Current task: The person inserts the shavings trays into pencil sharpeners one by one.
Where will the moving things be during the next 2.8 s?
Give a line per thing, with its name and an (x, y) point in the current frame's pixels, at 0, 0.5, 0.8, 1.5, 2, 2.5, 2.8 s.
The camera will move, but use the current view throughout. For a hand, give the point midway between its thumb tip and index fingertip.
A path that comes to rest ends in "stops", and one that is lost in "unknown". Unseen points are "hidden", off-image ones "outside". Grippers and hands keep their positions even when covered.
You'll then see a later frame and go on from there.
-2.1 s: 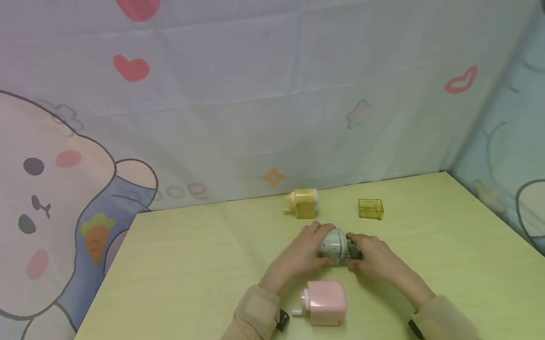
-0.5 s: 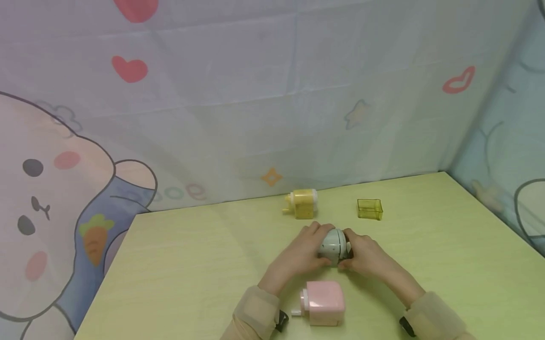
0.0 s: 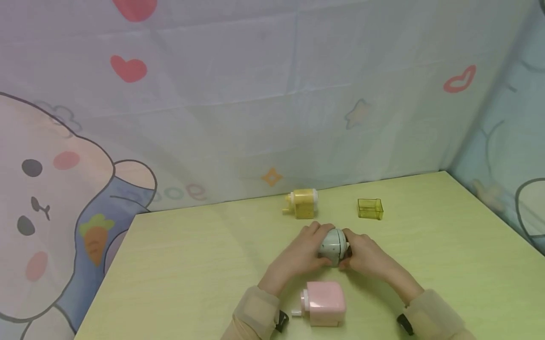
left hand: (336, 239) (335, 239) (335, 240) (336, 239) (330, 223) (306, 205) (304, 199)
right hand: (340, 246) (339, 245) (338, 245) (337, 246) (341, 245) (355, 231) (360, 221)

